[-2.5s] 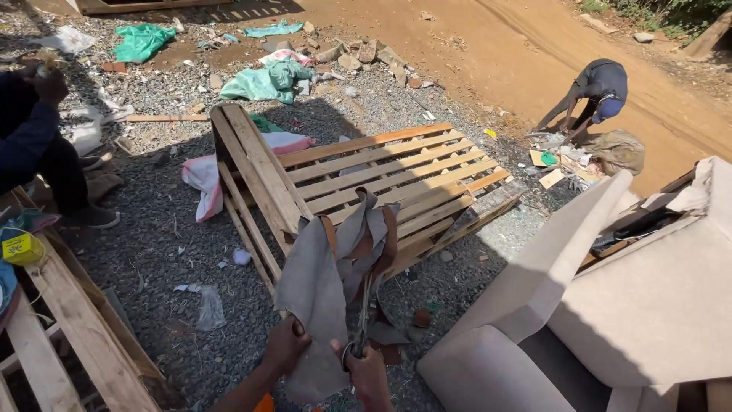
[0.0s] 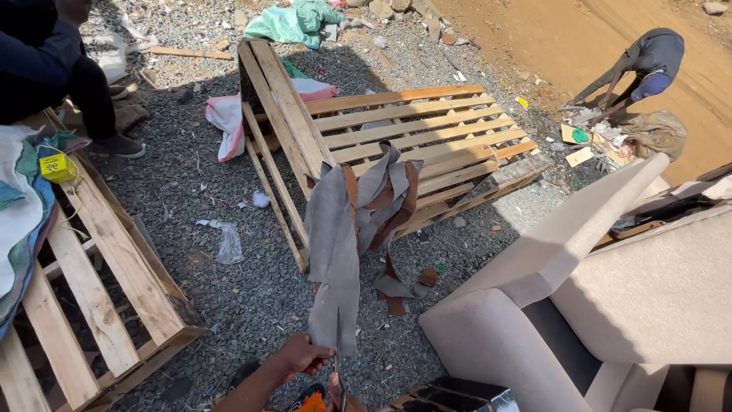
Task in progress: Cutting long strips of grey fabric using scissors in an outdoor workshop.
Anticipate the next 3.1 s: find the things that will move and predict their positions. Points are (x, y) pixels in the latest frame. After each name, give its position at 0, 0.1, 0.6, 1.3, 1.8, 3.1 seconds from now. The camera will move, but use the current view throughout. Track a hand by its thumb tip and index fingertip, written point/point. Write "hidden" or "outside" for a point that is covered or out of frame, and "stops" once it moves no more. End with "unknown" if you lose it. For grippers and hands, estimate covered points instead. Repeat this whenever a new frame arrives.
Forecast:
metal scissors: (340, 383) (340, 375) (336, 357) (333, 361) (335, 344) (346, 314)
left hand: (334, 351)/(326, 357) (333, 348)/(325, 355) (330, 339)/(335, 329) (328, 345)/(333, 347) (328, 357)/(324, 358) (323, 356)/(323, 359)
right hand: (329, 367)/(339, 405) (331, 365)/(336, 402) (351, 362)/(333, 394) (339, 337)/(327, 377) (330, 325)/(329, 361) (340, 285)/(342, 320)

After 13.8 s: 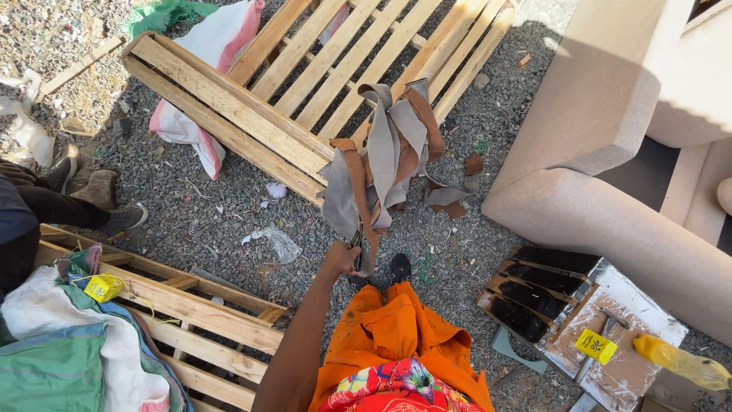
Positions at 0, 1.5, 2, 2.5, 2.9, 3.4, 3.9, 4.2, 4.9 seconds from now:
metal scissors: (356, 244) (361, 239) (369, 251) (371, 246) (380, 241) (382, 243) (391, 235) (399, 221) (407, 212)
grey fabric piece with brown backing: (345, 200) (346, 196) (347, 199) (347, 202) (348, 199) (347, 203) (355, 187) (353, 178) (355, 174)
left hand: (357, 249)/(356, 255) (362, 244)/(359, 255) (368, 244)/(366, 256) (372, 245)/(372, 254) (383, 238)/(383, 254) (377, 231)/(382, 254) (358, 194)/(352, 199) (365, 169)/(358, 180) (387, 153)/(391, 151)

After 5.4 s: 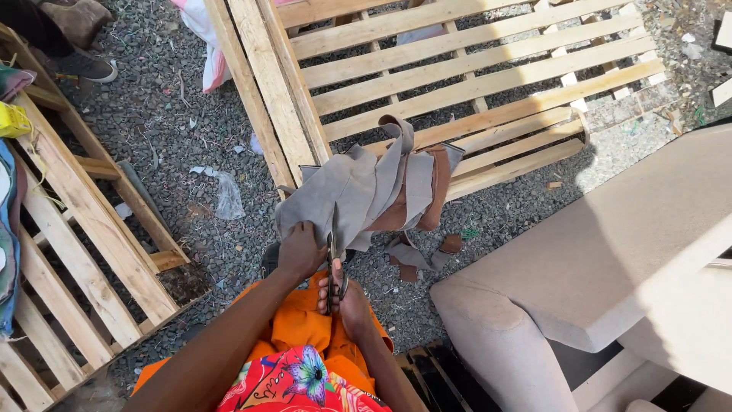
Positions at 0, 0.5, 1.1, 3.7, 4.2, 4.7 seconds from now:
metal scissors: (333, 263) (311, 272) (319, 260) (339, 248) stops
left hand: (326, 245)/(311, 234) (310, 239)/(309, 227) (314, 240)/(324, 221) unknown
right hand: (336, 263)/(320, 285) (315, 272)/(296, 292) (313, 258)/(302, 279) (347, 248)/(322, 268) stops

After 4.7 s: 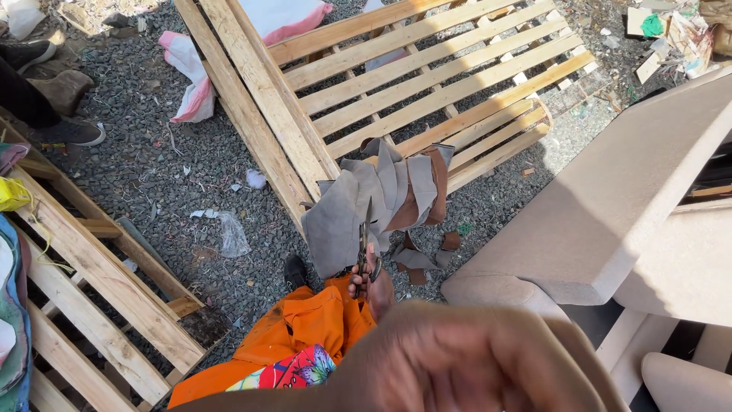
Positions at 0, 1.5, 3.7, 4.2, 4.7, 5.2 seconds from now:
metal scissors: (365, 250) (365, 245) hidden (357, 235) (355, 244) (355, 250)
grey fabric piece with brown backing: (340, 220) (332, 198) hidden (329, 207) stops

